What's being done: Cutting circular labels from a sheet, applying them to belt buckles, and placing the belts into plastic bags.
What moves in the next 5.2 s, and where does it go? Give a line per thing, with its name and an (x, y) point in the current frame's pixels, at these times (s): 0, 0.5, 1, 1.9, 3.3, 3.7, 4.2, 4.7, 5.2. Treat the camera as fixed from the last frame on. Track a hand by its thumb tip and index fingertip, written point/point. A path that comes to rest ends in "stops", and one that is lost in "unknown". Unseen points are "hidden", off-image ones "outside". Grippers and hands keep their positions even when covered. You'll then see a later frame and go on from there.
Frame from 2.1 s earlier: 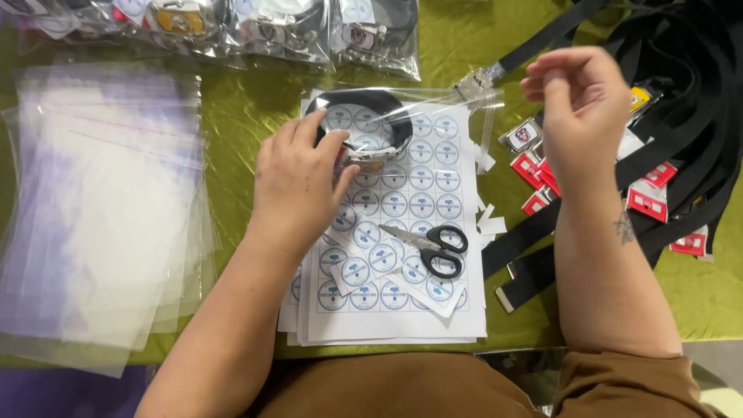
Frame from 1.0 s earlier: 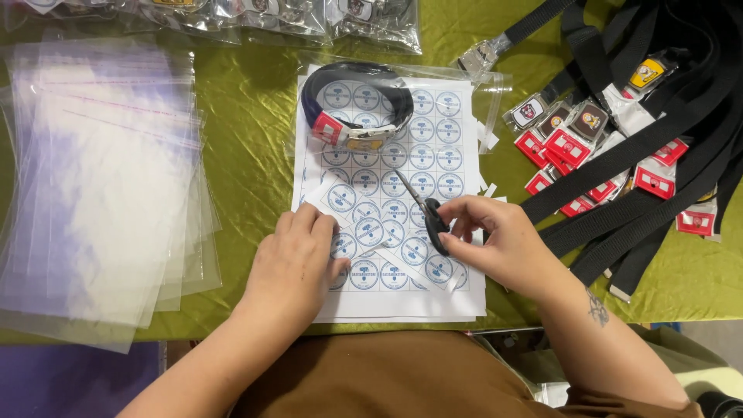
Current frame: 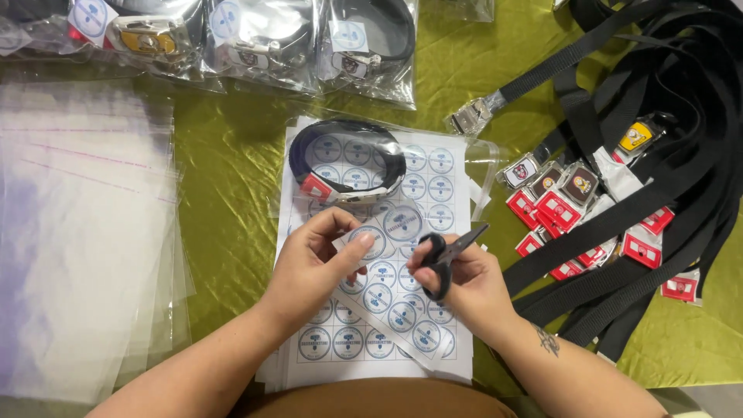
black-handled scissors: (447, 255) (409, 305) (409, 306) (410, 307) (406, 296) stops
round blue logo label: (402, 223) (388, 232) (399, 244) (400, 245) (396, 239) (396, 238) (401, 242) (402, 244) (405, 249)
round blue logo label: (366, 242) (356, 255) (366, 266) (367, 267) (366, 264) (366, 264) (374, 266) stops
left hand: (365, 239)/(364, 241) (361, 252)/(342, 253) (371, 264)/(354, 267) (372, 266)/(357, 266) (370, 262)/(354, 263) (370, 262)/(352, 264) (375, 266)/(360, 266) stops
right hand: (406, 272)/(415, 255) (410, 340)/(388, 318) (406, 335)/(388, 317) (408, 334)/(390, 316) (398, 322)/(401, 315) (396, 321)/(405, 314) (398, 321)/(407, 313) (396, 316)/(406, 312) (395, 315)/(406, 312)

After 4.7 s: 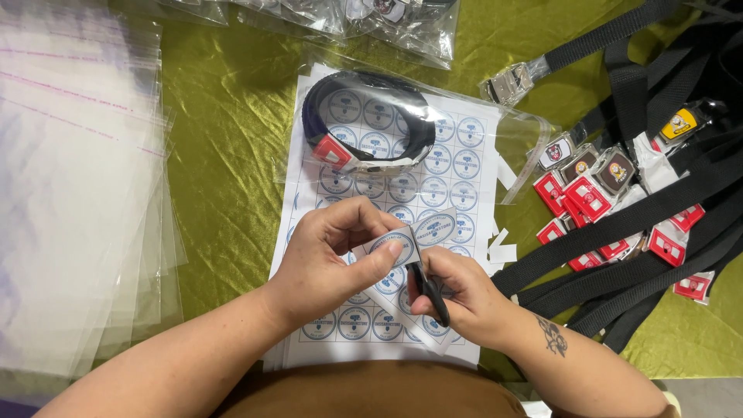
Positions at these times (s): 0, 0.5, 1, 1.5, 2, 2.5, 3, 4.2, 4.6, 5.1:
black-handled scissors: (423, 279) (422, 277) (436, 261) (405, 280) stops
coiled black belt in clear plastic bag: (369, 122) (369, 122) (369, 122) (369, 122) (369, 122) (366, 127) (382, 132) (396, 146) (397, 146) (402, 151)
round blue logo label: (435, 229) (438, 234) (411, 209) (415, 219) (549, 208) (493, 150) (440, 163) (407, 183) (396, 179) (382, 172)
round blue logo label: (392, 247) (393, 247) (372, 215) (372, 210) (380, 259) (359, 257) stops
left hand: (398, 250)/(380, 248) (401, 250)/(381, 251) (388, 225)/(370, 213) (389, 226)/(387, 195) (407, 274)/(415, 259) (327, 168)/(307, 89) (340, 176)/(340, 110) (365, 186)/(357, 125) (382, 212)/(360, 127) (386, 216)/(364, 128)
right hand: (412, 303)/(419, 296) (411, 301)/(419, 296) (417, 292)/(421, 275) (421, 301)/(425, 270) (562, 217)/(567, 209) (506, 147)/(475, 136) (451, 172)/(440, 158) (430, 175)/(406, 162) (432, 177)/(409, 156) (438, 189)/(419, 151)

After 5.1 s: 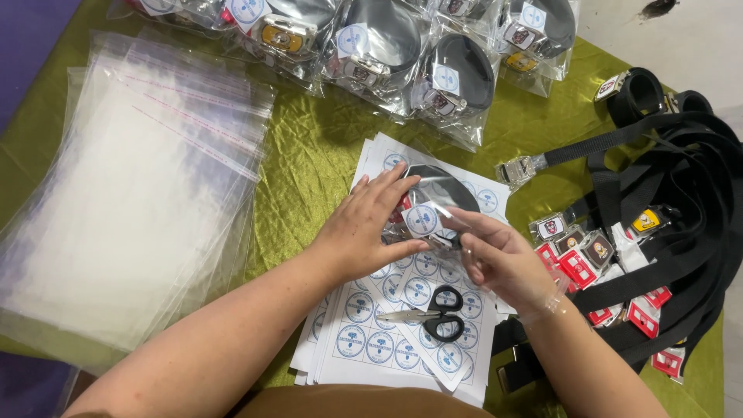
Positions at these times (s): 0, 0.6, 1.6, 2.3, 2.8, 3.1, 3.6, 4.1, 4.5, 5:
coiled black belt in clear plastic bag: (435, 207) (438, 207) (432, 207) (436, 214) (420, 234) (426, 240) (434, 230) (432, 225) (433, 224) (432, 230)
round blue logo label: (421, 219) (421, 220) (406, 210) hidden hidden hidden hidden hidden hidden hidden
left hand: (429, 251)/(418, 183) (427, 255)/(419, 183) (426, 253)/(418, 178) (431, 247)/(397, 230) (397, 201)/(396, 188) (406, 204)/(403, 197) (400, 198)/(400, 200) (408, 203)/(404, 200) (406, 207)/(405, 200) (403, 201)/(394, 188)
right hand: (466, 238)/(451, 208) (457, 254)/(444, 225) (439, 251)/(415, 218) (588, 244)/(592, 224) (476, 224)/(468, 222) (493, 218)/(494, 217) (526, 224)/(526, 225) (521, 229)/(525, 223) (518, 227)/(531, 226) (519, 229)/(537, 232)

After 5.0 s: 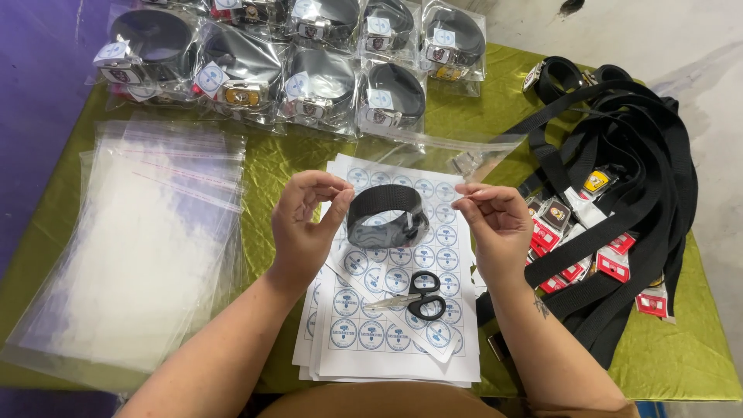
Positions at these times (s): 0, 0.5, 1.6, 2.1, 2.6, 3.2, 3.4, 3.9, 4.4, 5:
coiled black belt in clear plastic bag: (387, 216) (387, 217) (388, 214) (388, 220) (384, 216) (397, 188) (390, 189) (409, 196) (479, 91) (494, 125)
round blue logo label: hidden hidden hidden hidden hidden hidden hidden (382, 229) (456, 94) (470, 144)
left hand: (350, 192)/(340, 184) (350, 191)/(355, 183) (346, 190)/(346, 191) (379, 236)/(375, 196) (372, 219)/(365, 203) (360, 202)/(363, 169) (347, 190)/(354, 166) (349, 186)/(365, 179) (352, 187)/(368, 188) (352, 190)/(367, 191)
right hand: (459, 200)/(474, 199) (458, 207)/(461, 199) (468, 200)/(459, 198) (421, 244)/(436, 192) (414, 235)/(424, 188) (437, 207)/(431, 200) (425, 211)/(416, 203) (441, 196)/(429, 193) (505, 106)/(493, 112) (522, 126)/(513, 126)

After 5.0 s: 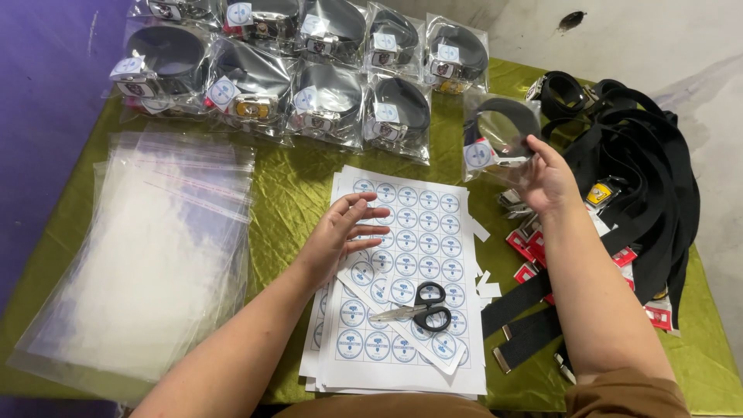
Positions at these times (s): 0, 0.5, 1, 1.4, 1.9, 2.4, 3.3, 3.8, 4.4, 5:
coiled black belt in clear plastic bag: (502, 136) (465, 133) (464, 126) stops
round blue logo label: (478, 154) (443, 148) (439, 139) (439, 138) stops
black belt with silver crest buckle: (517, 202) (517, 202) (517, 202) (517, 202) hidden hidden (526, 183) (547, 186) (436, 243) (410, 214)
left hand: (364, 198)/(378, 199) (367, 200)/(378, 200) (367, 201)/(378, 201) (368, 201)/(380, 201) (367, 201)/(379, 201) (367, 199)/(379, 200) (372, 206)/(381, 200) (373, 207)/(381, 199) (411, 257)/(409, 222) (350, 194)/(336, 171)
right hand: (528, 137)/(519, 137) (490, 127)/(489, 134) (485, 119)/(488, 130) (485, 120)/(489, 131) (479, 112)/(493, 101) (456, 106)/(463, 83) (534, 188)/(524, 168) (552, 191)/(556, 188) (438, 243)/(450, 255) (448, 227)/(451, 219)

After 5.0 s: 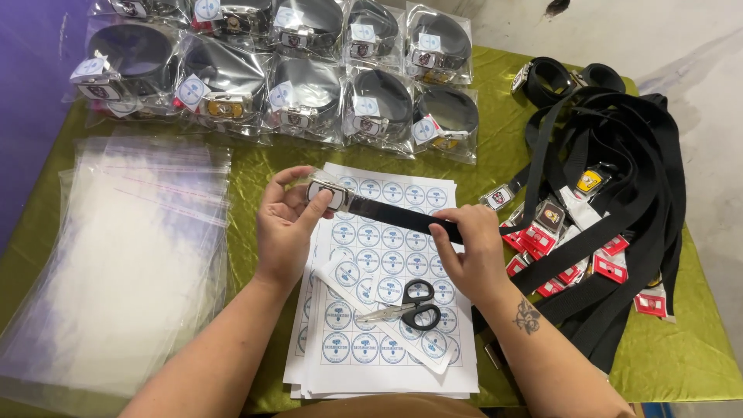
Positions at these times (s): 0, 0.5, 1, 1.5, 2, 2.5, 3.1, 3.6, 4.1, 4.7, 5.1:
black belt with silver crest buckle: (389, 214) (412, 210) (406, 218) (406, 219) (402, 217) (395, 236) (377, 230) (387, 243) (378, 215) (388, 253) (360, 212)
left hand: (325, 195)/(310, 171) (330, 203)/(342, 185) (333, 205)/(344, 184) (344, 207)/(343, 180) (344, 209)/(338, 177) (375, 233)/(389, 209) (338, 199)/(337, 223) (386, 245)/(387, 224) (306, 191)/(315, 214) (386, 250)/(377, 250) (242, 189)/(263, 193)
right hand: (430, 225)/(433, 217) (448, 210)/(452, 208) (438, 219)/(440, 219) (435, 222)/(441, 224) (432, 225)/(440, 229) (401, 238)/(406, 239) (412, 233)/(421, 243) (403, 244)/(414, 251) (432, 218)/(445, 221) (397, 252)/(408, 256) (434, 218)/(442, 219)

